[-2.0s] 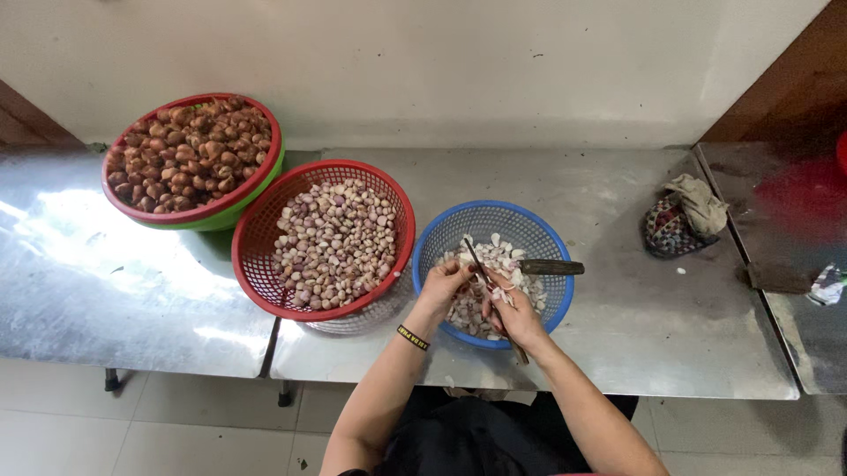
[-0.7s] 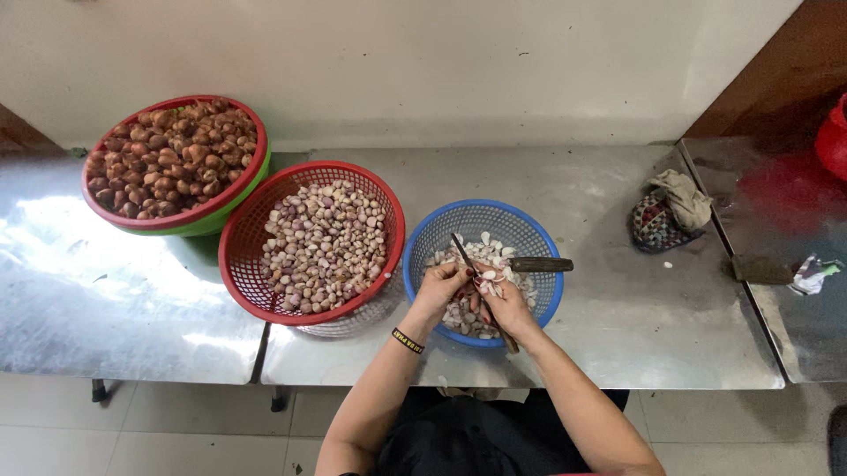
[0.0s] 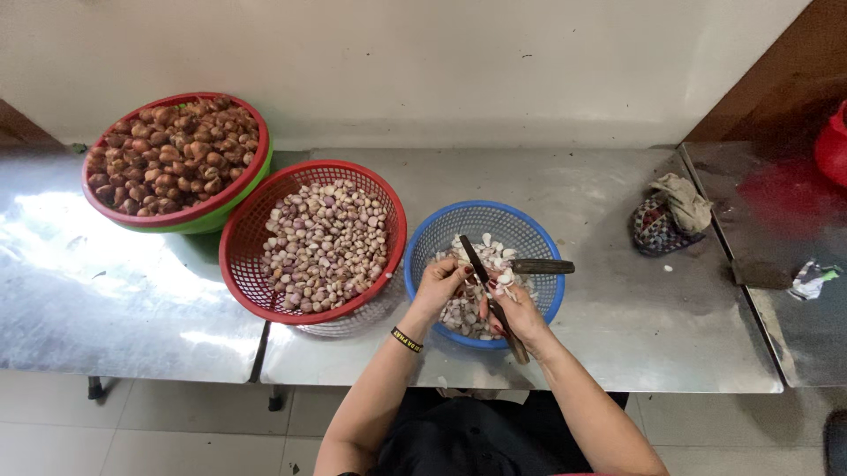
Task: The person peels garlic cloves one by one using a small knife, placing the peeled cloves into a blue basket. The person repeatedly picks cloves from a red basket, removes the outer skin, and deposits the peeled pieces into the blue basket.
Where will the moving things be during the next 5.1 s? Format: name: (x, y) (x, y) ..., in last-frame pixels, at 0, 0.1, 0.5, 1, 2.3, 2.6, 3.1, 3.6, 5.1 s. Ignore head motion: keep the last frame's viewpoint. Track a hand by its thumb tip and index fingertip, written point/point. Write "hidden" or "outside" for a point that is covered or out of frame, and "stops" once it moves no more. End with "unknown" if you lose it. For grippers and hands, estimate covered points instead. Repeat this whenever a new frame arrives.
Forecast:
small wooden-handled knife: (491, 296) (493, 295) (493, 290) (493, 294) (477, 289) (472, 285) (471, 285) (474, 282) (466, 287)
left hand: (472, 264)/(472, 276) (476, 265)/(476, 277) (482, 273)/(490, 277) (389, 240)/(389, 236) (454, 264)/(457, 257) (452, 262)/(460, 257) (454, 262)/(463, 258) (457, 265)/(464, 264) (451, 262)/(458, 264)
right hand: (495, 284)/(480, 280) (495, 282)/(483, 269) (492, 279)/(482, 264) (486, 294)/(482, 262) (476, 289)/(472, 261) (469, 295)/(469, 260) (472, 299)/(471, 258) (474, 298)/(472, 256) (465, 302)/(465, 260)

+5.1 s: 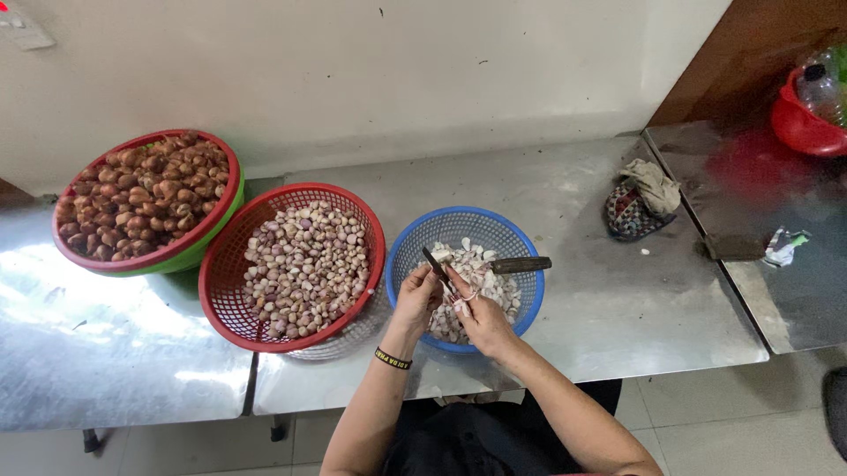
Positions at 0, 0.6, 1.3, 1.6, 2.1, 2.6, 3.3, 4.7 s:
small wooden-handled knife: (454, 292) (455, 292) (462, 293) (464, 295) (463, 297) (465, 298) (466, 293) (489, 301)
garlic clove: (433, 268) (432, 268) (437, 265) (435, 265) (434, 260) (436, 263) (438, 265) (456, 277)
left hand: (437, 268)/(444, 270) (437, 264)/(440, 269) (442, 271)/(447, 270) (442, 272)/(448, 270) (440, 264)/(444, 266) (442, 265)/(447, 267) (442, 266)/(448, 267) (474, 280)/(472, 285)
right hand: (455, 307)/(450, 265) (457, 301)/(449, 264) (460, 293)/(451, 260) (461, 298)/(454, 265) (461, 303)/(452, 268) (461, 300)/(453, 267) (464, 289)/(453, 265) (489, 288)/(472, 291)

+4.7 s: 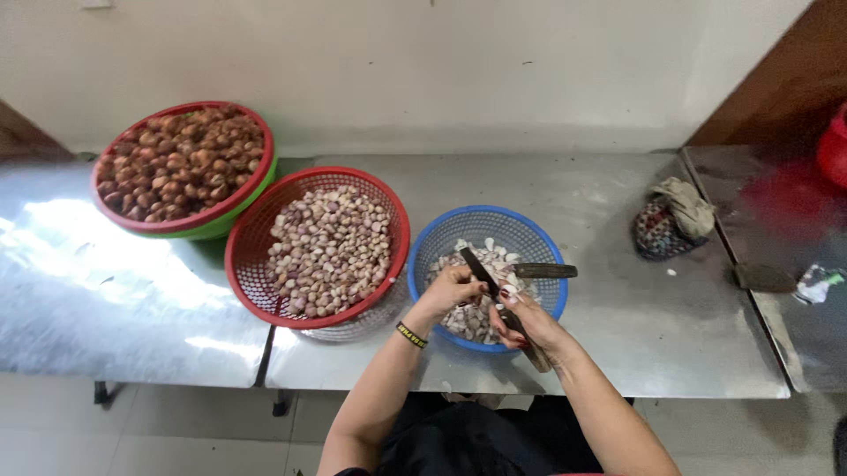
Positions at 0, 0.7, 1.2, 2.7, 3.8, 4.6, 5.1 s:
small wooden-handled knife: (503, 305) (499, 294) (493, 299) (475, 295) stops
left hand: (490, 283)/(487, 287) (381, 251)/(373, 244) (352, 265)/(341, 257) (456, 268)/(462, 271) (461, 272)/(465, 277) stops
right hand: (505, 293)/(487, 293) (497, 275)/(493, 303) (488, 279)/(483, 305) (470, 299)/(470, 271) (468, 288)/(469, 259) stops

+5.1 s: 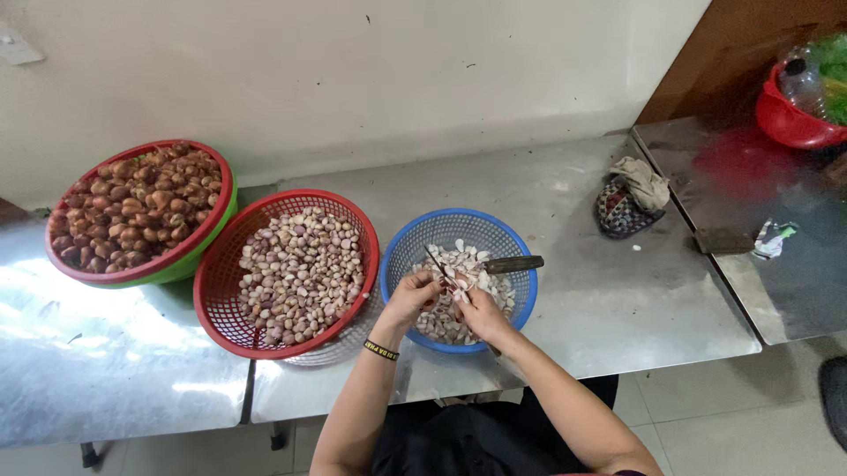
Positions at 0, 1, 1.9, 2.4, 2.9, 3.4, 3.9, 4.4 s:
left hand: (444, 276)/(446, 281) (436, 261)/(443, 264) (444, 267)/(453, 269) (441, 266)/(451, 273) (443, 265)/(450, 284) (443, 264)/(451, 272) (439, 266)/(449, 278) (445, 268)/(455, 267)
right hand: (450, 289)/(444, 265) (460, 291)/(456, 308) (457, 289)/(457, 315) (455, 285)/(455, 316) (456, 285)/(447, 259) (457, 274)/(448, 283) (455, 293)/(447, 262) (458, 292)/(451, 267)

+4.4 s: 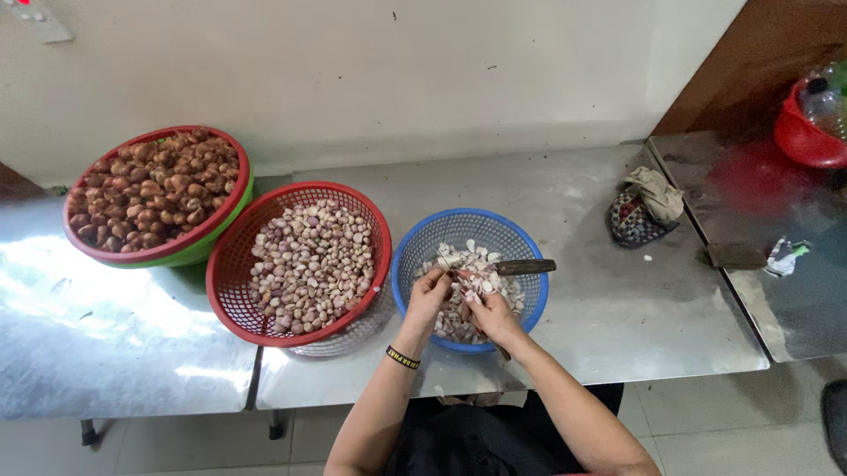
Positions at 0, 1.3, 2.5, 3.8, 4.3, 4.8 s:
left hand: (453, 268)/(462, 269) (373, 263)/(377, 258) (451, 278)/(451, 271) (446, 277)/(449, 276) stops
right hand: (464, 294)/(459, 268) (460, 275)/(459, 248) (479, 285)/(464, 269) (464, 304)/(456, 270) (464, 310)/(454, 271) (460, 304)/(453, 269)

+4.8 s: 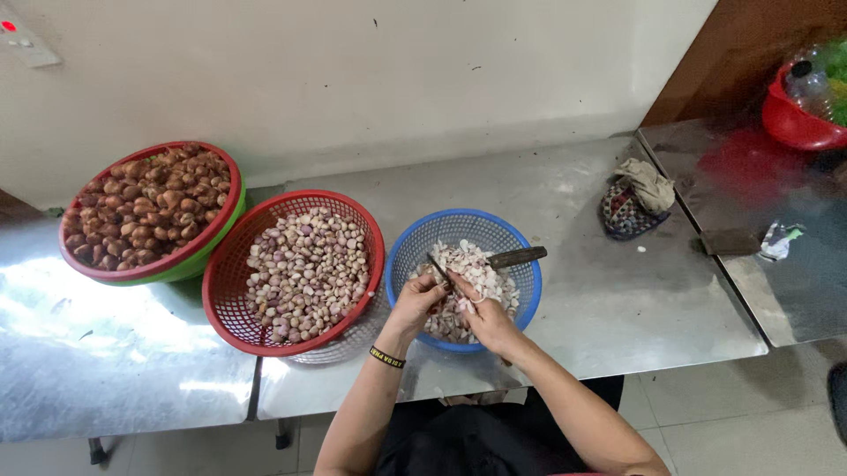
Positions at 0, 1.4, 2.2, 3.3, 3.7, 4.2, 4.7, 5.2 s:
small wooden-handled knife: (462, 299) (461, 292) (461, 292) (468, 299) (474, 307) (469, 300) (481, 303) (489, 293)
garlic clove: (438, 276) (437, 274) (439, 275) (443, 280) (444, 278) (450, 283) (457, 283) hidden
left hand: (449, 282)/(452, 280) (442, 275)/(447, 273) (445, 276)/(449, 274) (453, 278)/(454, 285) (452, 278)/(452, 287) (460, 282)/(461, 292) (471, 285)/(469, 294) (360, 274)/(358, 269)
right hand: (458, 304)/(449, 269) (453, 291)/(444, 264) (455, 295)/(445, 263) (462, 289)/(451, 267) (472, 297)/(460, 276) (468, 289)/(454, 273) (480, 290)/(460, 281) (486, 279)/(474, 265)

